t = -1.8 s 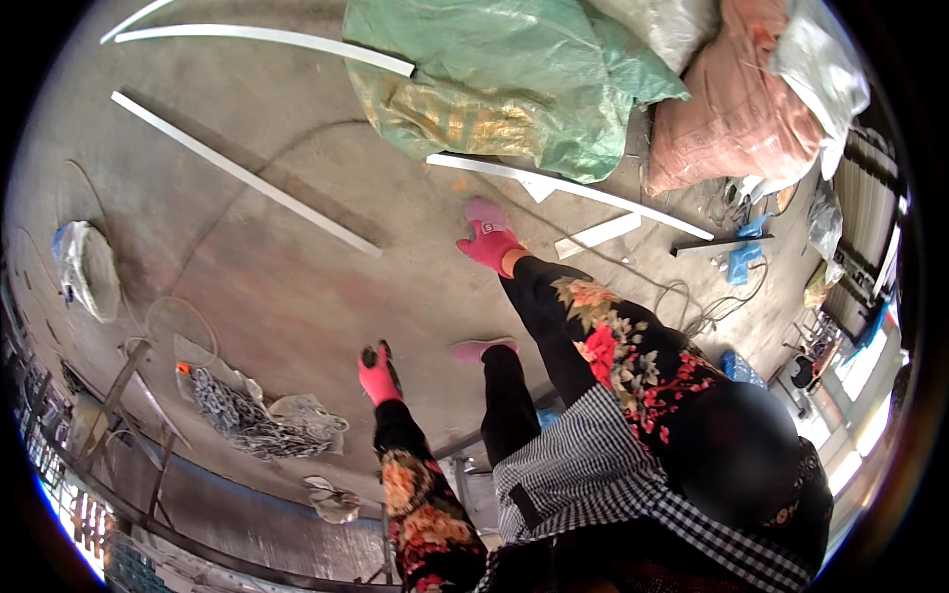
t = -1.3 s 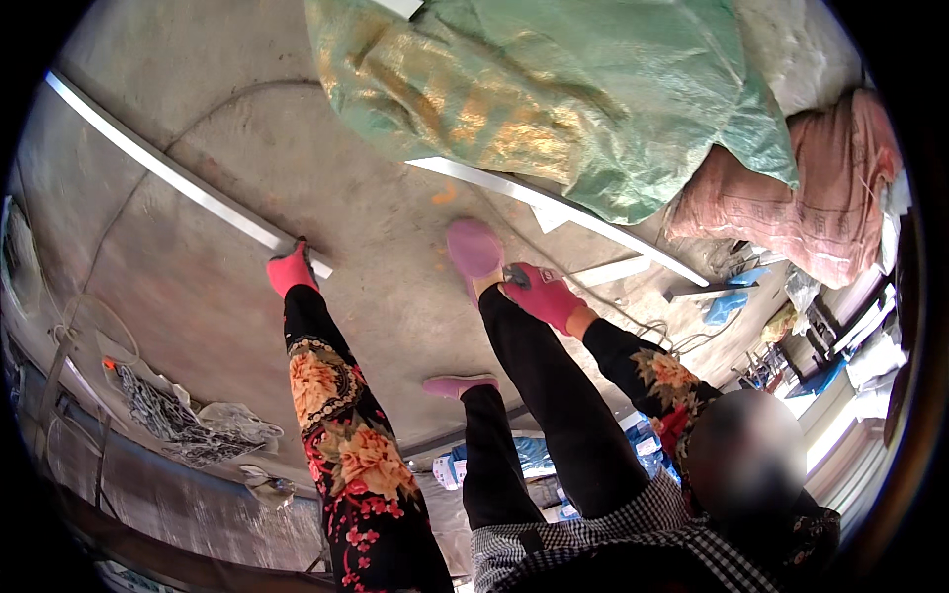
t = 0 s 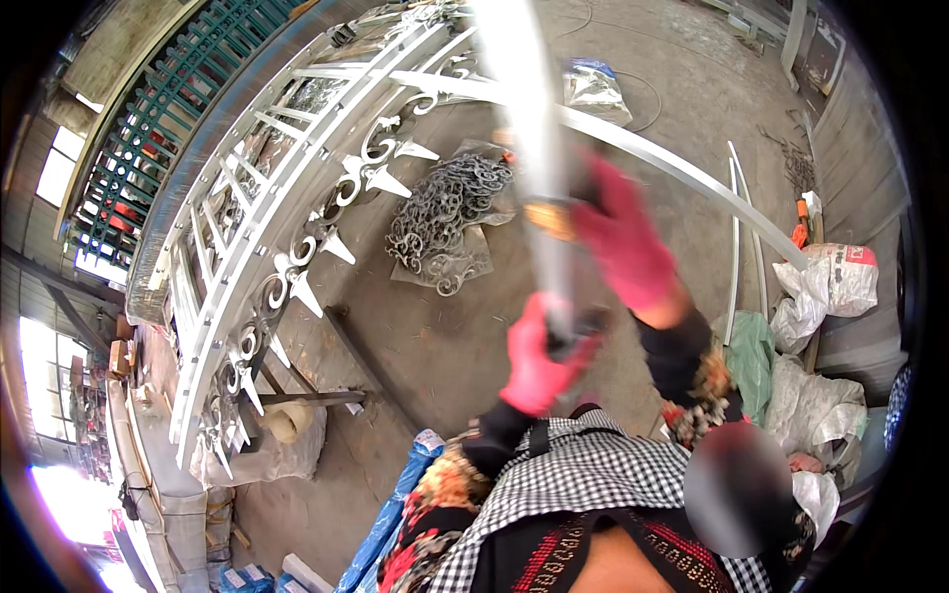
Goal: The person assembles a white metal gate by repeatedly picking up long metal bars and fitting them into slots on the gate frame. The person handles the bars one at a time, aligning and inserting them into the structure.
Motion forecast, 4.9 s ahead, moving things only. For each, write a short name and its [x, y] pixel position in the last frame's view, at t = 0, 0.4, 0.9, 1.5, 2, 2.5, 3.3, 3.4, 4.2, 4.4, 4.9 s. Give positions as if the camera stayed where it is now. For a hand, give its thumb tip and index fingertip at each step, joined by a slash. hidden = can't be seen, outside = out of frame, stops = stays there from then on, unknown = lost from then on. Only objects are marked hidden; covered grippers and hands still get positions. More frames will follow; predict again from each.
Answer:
long white metal bar: [513, 67] [153, 166] [215, 180] [284, 103] stops
long white metal bar: [623, 141] [623, 141] [506, 96] [484, 110] [478, 128] [490, 129] [482, 156] [481, 157] [478, 169] [478, 171] [485, 169]
white slotted metal rail: [289, 178] [289, 178] [289, 178] [324, 118] [332, 140] [370, 138] stops
white slotted metal rail: [274, 170] [274, 170] [274, 170] [274, 170] [274, 170] [312, 118] [319, 118] [321, 118] [325, 124] stops
left hand: [577, 340]/[552, 298] [222, 329]/[204, 332] [219, 295]/[203, 305] [379, 98]/[364, 95] [393, 102]/[384, 104] [364, 103]/[355, 93] [367, 106]/[358, 96] [366, 107]/[357, 97] [366, 112]/[358, 99] [368, 111]/[358, 98] [371, 107]/[366, 104]
right hand: [561, 213]/[554, 168] [484, 154]/[495, 111] [529, 121]/[544, 108] [517, 129]/[512, 100] [511, 143]/[515, 124] [538, 145]/[538, 124] [522, 157]/[529, 153] [518, 156]/[527, 158] [511, 162]/[529, 167] [510, 162]/[527, 173] [516, 153]/[534, 160]

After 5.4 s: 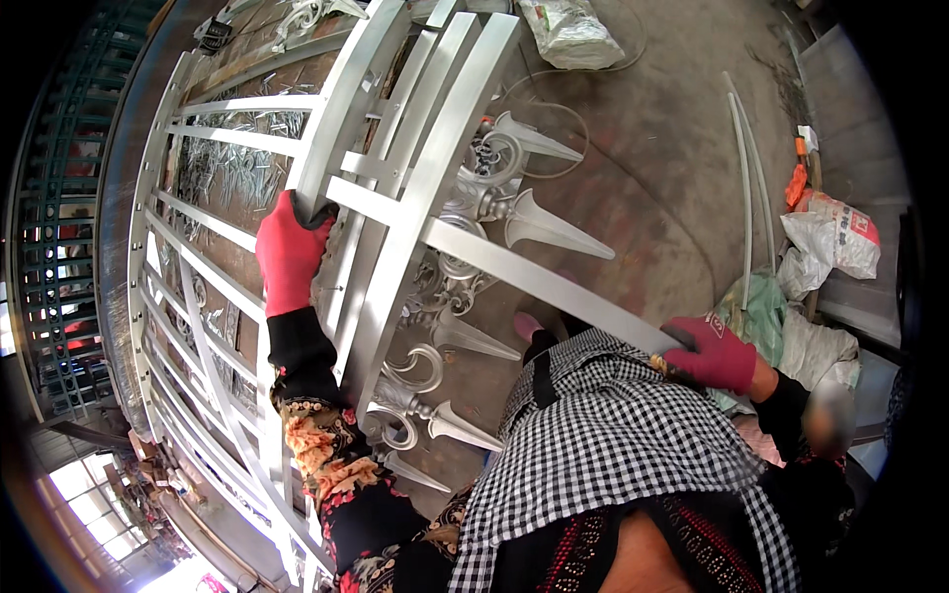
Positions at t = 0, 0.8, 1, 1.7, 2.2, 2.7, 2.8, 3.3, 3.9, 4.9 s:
long white metal bar: [552, 289] [554, 271] [550, 265] [526, 238] [520, 245] [504, 253] [495, 243] [481, 248] [451, 236] [450, 257]
white slotted metal rail: [377, 311] [401, 318] [400, 314] [399, 330] [395, 330] [354, 333] [344, 329] [348, 312] [338, 295] [318, 324]
white slotted metal rail: [279, 304] [292, 310] [284, 313] [290, 328] [284, 327] [312, 326] [304, 327] [310, 326] [297, 310] [292, 330]
left hand: [332, 214]/[299, 205] [342, 222]/[314, 209] [333, 221]/[308, 210] [341, 228]/[312, 217] [342, 232]/[322, 211] [362, 241]/[336, 218] [351, 238]/[330, 214] [348, 239]/[331, 250] [347, 229]/[330, 236] [332, 234]/[315, 246]
right hand: [664, 358]/[664, 339] [670, 345]/[672, 340] [669, 344]/[671, 338] [662, 326]/[665, 326] [659, 340]/[661, 329] [634, 321]/[643, 311] [635, 322]/[638, 310] [547, 290]/[533, 272] [491, 282]/[504, 221] [565, 336]/[571, 280]

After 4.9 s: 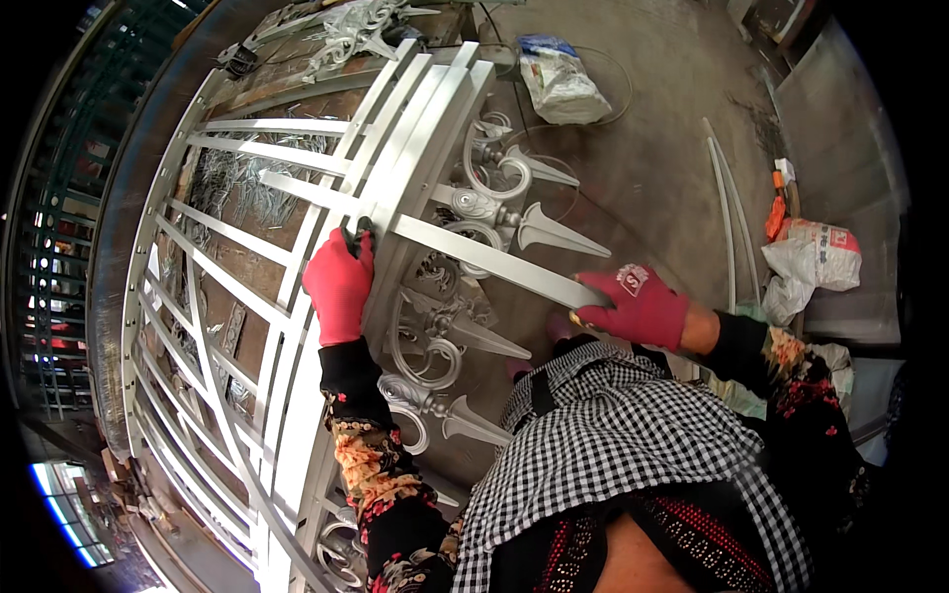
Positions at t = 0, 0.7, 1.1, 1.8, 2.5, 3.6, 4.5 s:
long white metal bar: [214, 385] [214, 385] [214, 385] [214, 385] [214, 385] [214, 385] [220, 421]
long white metal bar: [474, 254] [409, 213] [414, 219] [420, 227] [362, 201] [329, 209] [341, 241]
white slotted metal rail: [334, 326] [333, 331] [333, 330] [314, 332] [315, 322] [298, 369] [298, 369]
white slotted metal rail: [314, 319] [313, 328] [313, 328] [298, 328] [298, 318] [271, 382] [271, 382]
left hand: [366, 233]/[345, 245] [381, 223]/[349, 229] [386, 226]/[358, 239] [358, 212]/[333, 224] [368, 208]/[346, 223] [303, 282]/[282, 270] [299, 544]/[281, 545]
right hand: [576, 319]/[577, 276] [427, 253]/[443, 213] [598, 325]/[607, 293] [538, 293]/[554, 249] [529, 279]/[543, 252] [515, 271]/[514, 225] [509, 495]/[494, 479]

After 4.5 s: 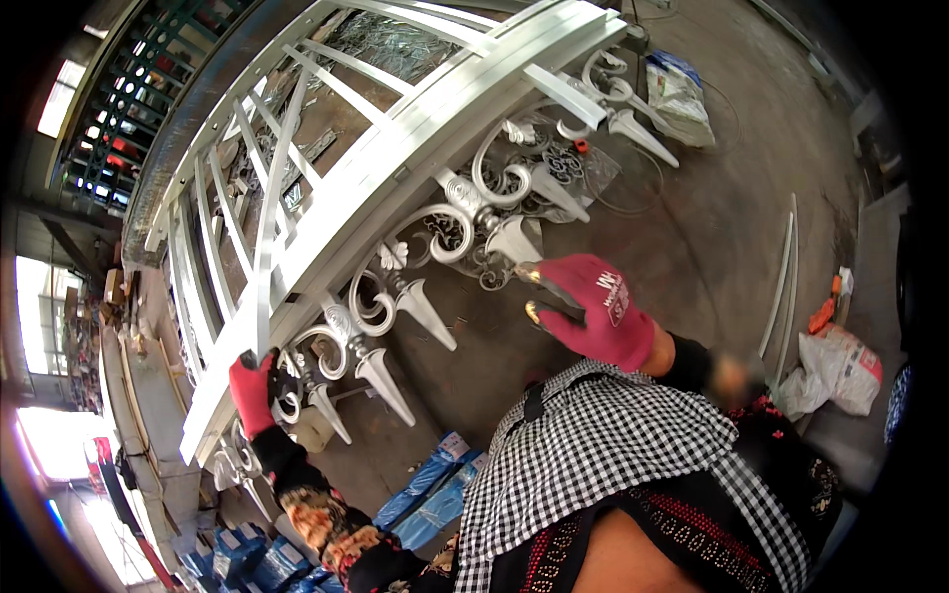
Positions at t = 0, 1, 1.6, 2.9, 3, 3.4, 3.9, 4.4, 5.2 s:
long white metal bar: [271, 200] [239, 384] [677, 357] [617, 356] [619, 353] [605, 346] [624, 346] [616, 344] [612, 305]
white slotted metal rail: [356, 193] [356, 193] [356, 193] [392, 156] [402, 155] [406, 158] [412, 168] [418, 172] [424, 179]
white slotted metal rail: [342, 181] [342, 181] [342, 181] [388, 140] [394, 139] [399, 144] [399, 149] [402, 152] [409, 158]
left hand: [272, 352]/[252, 349] [467, 511]/[436, 498] [422, 353]/[430, 283] [413, 202]/[376, 164] [419, 200]/[385, 161] [419, 197]/[392, 172] [424, 206]/[399, 172] [421, 206]/[395, 167] [428, 210]/[408, 172]
right hand: [537, 310]/[537, 269] [294, 390]/[303, 390] [699, 389]/[709, 354] [646, 421]/[653, 409] [647, 422]/[655, 410] [644, 431]/[655, 416] [673, 441]/[687, 429] [661, 431]/[672, 414] [662, 402]/[677, 379]

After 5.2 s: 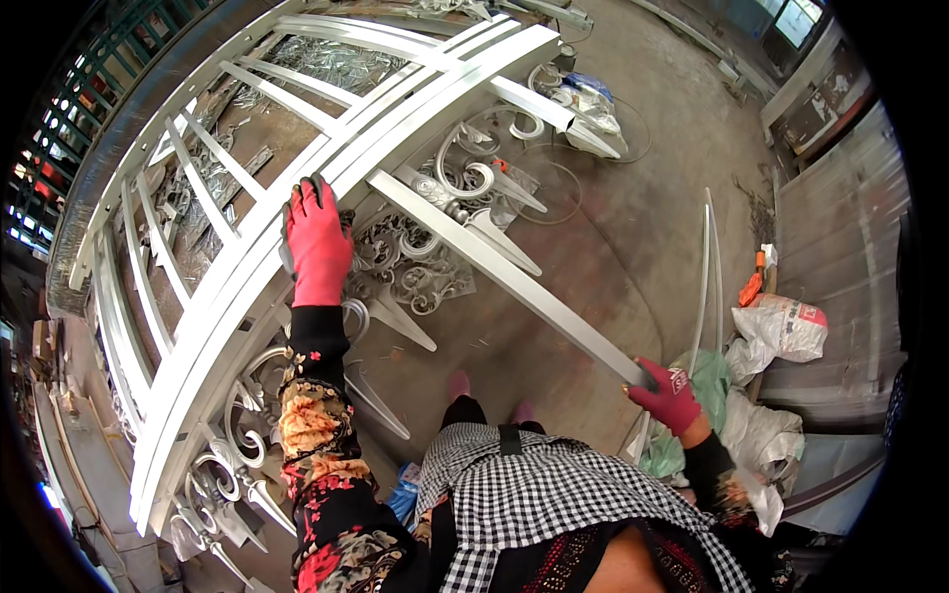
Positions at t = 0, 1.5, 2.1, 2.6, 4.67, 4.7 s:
long white metal bar: [549, 307] [516, 318] [522, 310] [509, 322] [545, 313] [545, 312]
left hand: [340, 224]/[320, 180] [321, 175]/[311, 193] [341, 182]/[319, 167] [340, 186]/[319, 172] [359, 224]/[343, 180] [358, 224]/[342, 180]
right hand: [624, 397]/[633, 371] [604, 403]/[602, 404] [621, 399]/[618, 398] [613, 413]/[612, 412] [639, 383]/[638, 400] [640, 380]/[640, 398]

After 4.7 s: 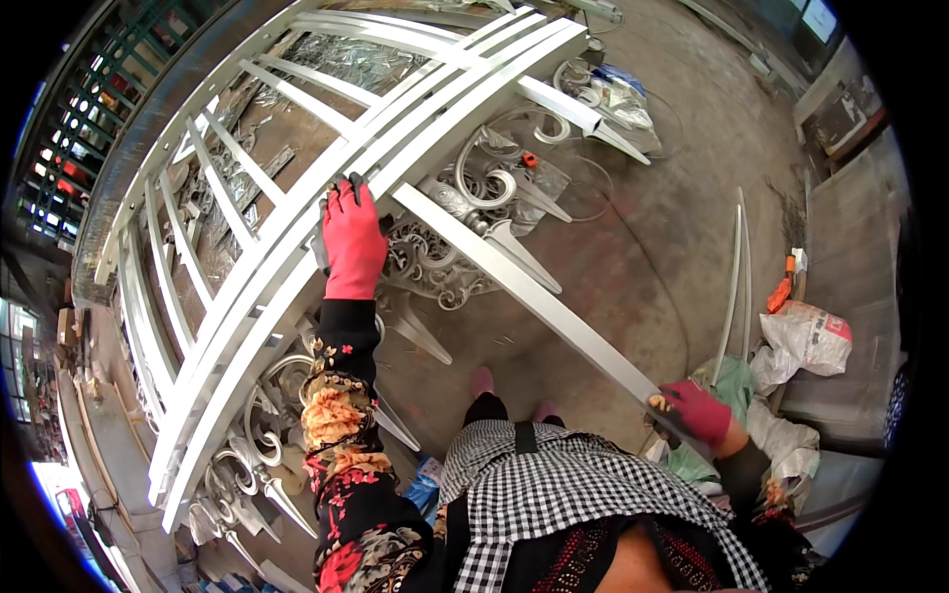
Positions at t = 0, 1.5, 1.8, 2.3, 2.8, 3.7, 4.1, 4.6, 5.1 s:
long white metal bar: [564, 322] [554, 327] [545, 327] [548, 320] [581, 311] [558, 317] [536, 326] [541, 318] [515, 308]
left hand: [378, 227]/[361, 184] [377, 229]/[358, 185] [377, 230]/[355, 187] [374, 238]/[347, 214] [374, 237]/[352, 214] [374, 245]/[355, 213] [375, 240]/[352, 217] [371, 240]/[355, 212] [365, 229]/[344, 209]
right hand: [655, 397]/[654, 414] [629, 412]/[630, 415] [620, 410]/[621, 417] [632, 409]/[632, 415] [679, 405]/[680, 408] [659, 410]/[657, 399] [621, 438]/[623, 426] [630, 422]/[628, 420] [609, 404]/[616, 401]

